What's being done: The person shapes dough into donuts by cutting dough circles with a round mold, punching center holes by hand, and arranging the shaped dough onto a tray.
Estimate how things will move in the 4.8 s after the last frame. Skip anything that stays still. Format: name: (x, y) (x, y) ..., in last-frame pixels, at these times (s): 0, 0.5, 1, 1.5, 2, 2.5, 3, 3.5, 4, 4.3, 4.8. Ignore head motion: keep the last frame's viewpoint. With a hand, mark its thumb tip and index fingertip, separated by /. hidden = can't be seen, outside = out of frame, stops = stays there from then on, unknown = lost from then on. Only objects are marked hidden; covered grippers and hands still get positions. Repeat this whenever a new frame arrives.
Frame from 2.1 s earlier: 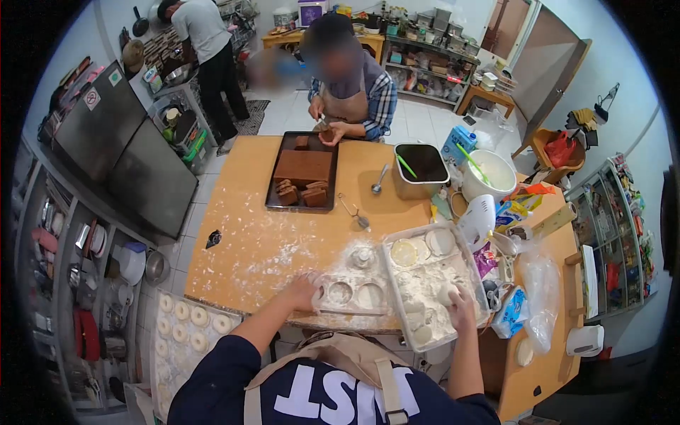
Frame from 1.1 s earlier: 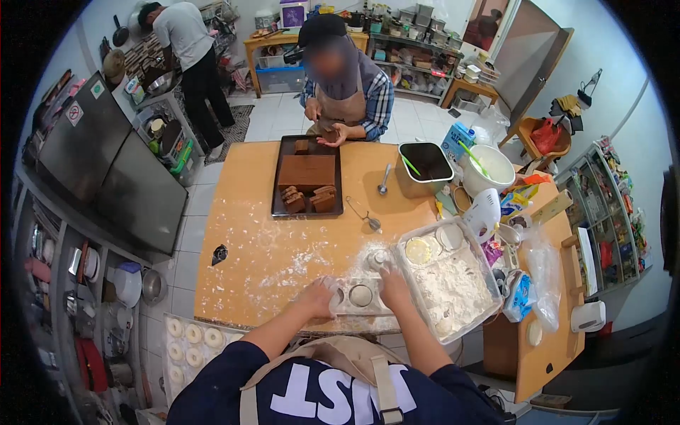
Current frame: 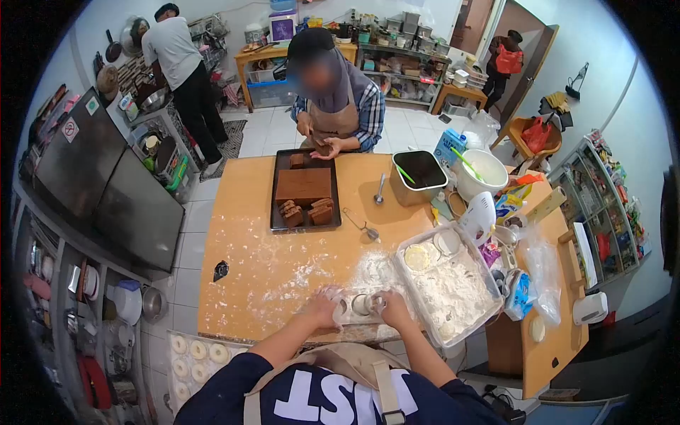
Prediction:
right hand: (376, 307)/(375, 298) (379, 304)/(372, 295) (367, 308)/(360, 301) (372, 305)/(366, 298) (366, 308)/(361, 303) (370, 303)/(362, 297) (369, 308)/(363, 305) (372, 301)/(368, 296) (369, 308)/(365, 304) (367, 309)/(361, 305) (372, 306)/(367, 303)

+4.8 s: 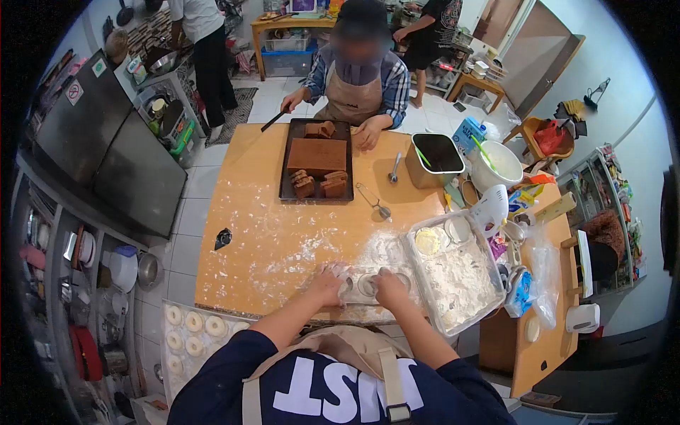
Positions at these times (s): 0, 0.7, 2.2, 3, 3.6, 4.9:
white three-hole donut mold: (368, 286) (368, 285) (369, 286) (299, 269) stops
small round white dough press: (369, 284) (372, 281) (383, 252) stops
round piece of donut dough: hidden hidden (366, 286) (366, 285) (377, 275) (414, 268)
right hand: (379, 287)/(375, 284) (382, 281)/(378, 277) (371, 289)/(369, 280) (377, 284)/(374, 279) (378, 282)/(389, 268) (413, 265)/(429, 233)

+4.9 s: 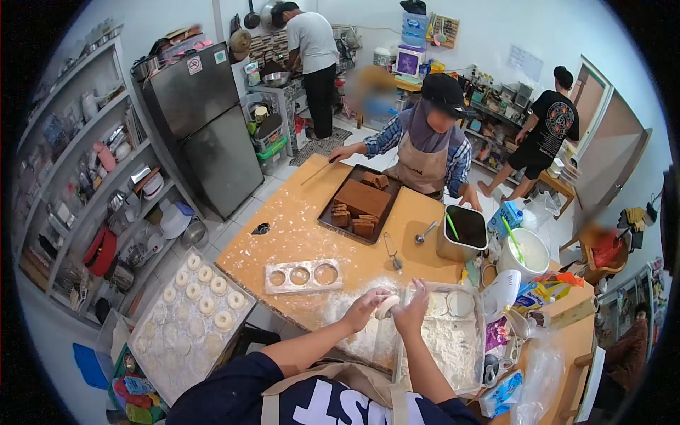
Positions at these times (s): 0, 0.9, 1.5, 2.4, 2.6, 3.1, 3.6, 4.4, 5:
round piece of donut dough: (387, 306) (391, 313) (385, 313) (342, 305) (298, 312) (197, 316) (186, 313) stops
left hand: (379, 297)/(387, 291) (386, 286)/(394, 302) (379, 284)/(389, 299) (314, 282)/(333, 291) (268, 286)/(287, 293) (163, 307)/(177, 307) (161, 300)/(175, 304) (172, 308)/(171, 304) (178, 319)/(169, 300)
right hand: (388, 304)/(413, 282) (394, 297)/(391, 299) (395, 292)/(390, 294) (345, 280)/(342, 280) (277, 290)/(277, 293) (187, 297)/(187, 301) (168, 293)/(172, 297) (182, 303)/(183, 299) (181, 309)/(177, 302)

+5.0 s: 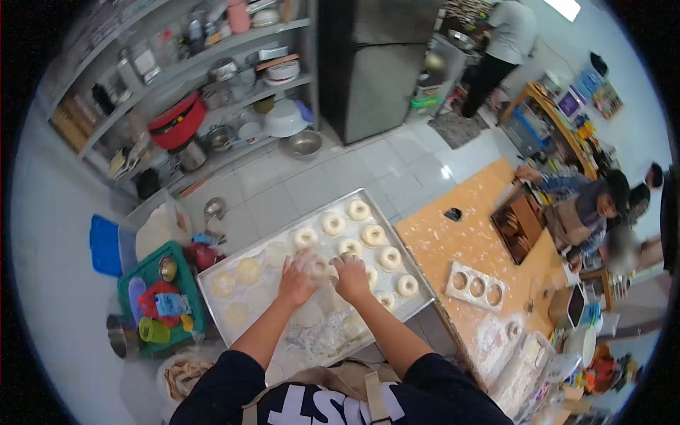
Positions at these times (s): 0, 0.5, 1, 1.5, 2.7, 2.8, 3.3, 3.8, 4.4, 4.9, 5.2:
white three-hole donut mold: (477, 287) (477, 287) (477, 287) (478, 289) (488, 341) stops
small round white dough press: (513, 329) (513, 329) (513, 329) (513, 329) (513, 329) (513, 329) (501, 337) (491, 339) (493, 339) (491, 339) (497, 338)
round piece of donut dough: (321, 269) (350, 248) stops
round piece of donut dough: hidden hidden (515, 367) (516, 366) (491, 340) stops
left hand: (320, 285)/(314, 254) (338, 291)/(338, 261) (463, 322)/(477, 297) (478, 318)/(492, 292) (476, 341)/(498, 319) (475, 339)/(498, 317) (476, 337)/(495, 319) (473, 337)/(494, 319) stops
right hand: (338, 277)/(331, 265) (447, 325)/(455, 310) (520, 363)/(518, 367) (519, 367)/(523, 365) (492, 347)/(502, 334) (496, 343)/(504, 332) (509, 342)/(510, 335) (496, 346)/(495, 342) (499, 347)/(498, 340) (496, 346)/(495, 341) (503, 345)/(503, 340)

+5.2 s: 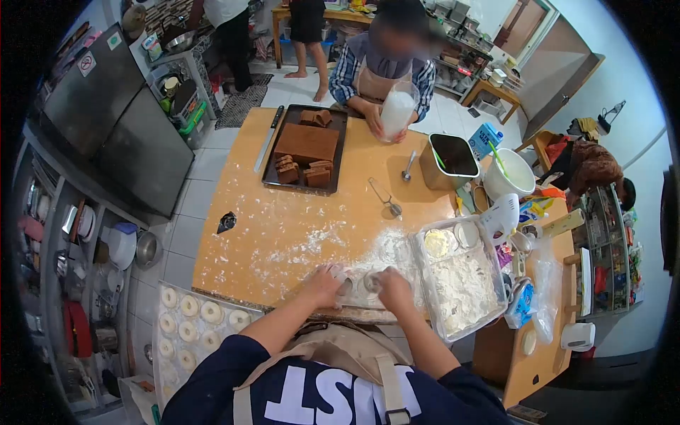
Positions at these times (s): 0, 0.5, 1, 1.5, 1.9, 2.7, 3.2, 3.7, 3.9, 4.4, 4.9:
white three-hole donut mold: (369, 289) (368, 290) (369, 289) (369, 289) (369, 289) (294, 263) stops
small round white dough press: (373, 282) (367, 287) (385, 264) (394, 257) stops
round piece of donut dough: (368, 288) (368, 288) (368, 288) (369, 287) (368, 288) (366, 286) (385, 276) (412, 254) (394, 249) (245, 325) (185, 368)
left hand: (339, 307)/(349, 272) (338, 308)/(349, 271) (339, 308)/(347, 273) (339, 308)/(349, 272) (340, 308)/(347, 275) (282, 300)/(263, 268) (387, 288)/(379, 263) (413, 264)/(399, 246) (397, 259)/(383, 244) (208, 351)/(213, 320) (161, 392)/(169, 371)
right hand: (383, 286)/(377, 281) (375, 293)/(369, 288) (394, 271)/(390, 261) (378, 298)/(375, 289) (374, 293)/(372, 284) (376, 287)/(374, 279) (386, 285)/(399, 271) (418, 263)/(428, 251) (396, 261)/(400, 239) (239, 326)/(217, 297) (178, 378)/(162, 357)

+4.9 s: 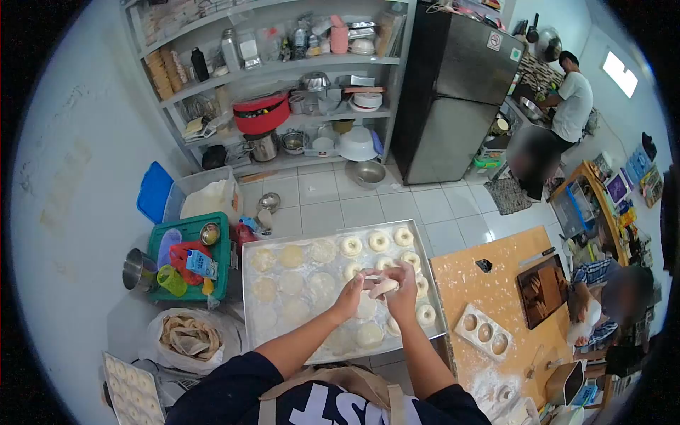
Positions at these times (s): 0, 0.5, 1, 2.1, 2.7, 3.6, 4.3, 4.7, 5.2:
round piece of donut dough: (382, 287) (361, 286) (366, 284) (370, 292) (370, 292) (363, 300) stops
left hand: (359, 273)/(379, 274) (346, 265)/(357, 275) (346, 260)/(364, 272) (349, 266)/(369, 277) (347, 265)/(368, 275) (347, 276)/(364, 284) (360, 306)/(359, 300) (351, 313)/(360, 298) (351, 302)/(343, 282)
right hand: (380, 287)/(394, 264) (361, 269)/(362, 270) (379, 265)/(376, 264) (387, 273)/(384, 271) (380, 275)/(377, 273) (375, 285)/(370, 285) (374, 309)/(374, 300) (369, 316)/(365, 307) (371, 304)/(370, 297)

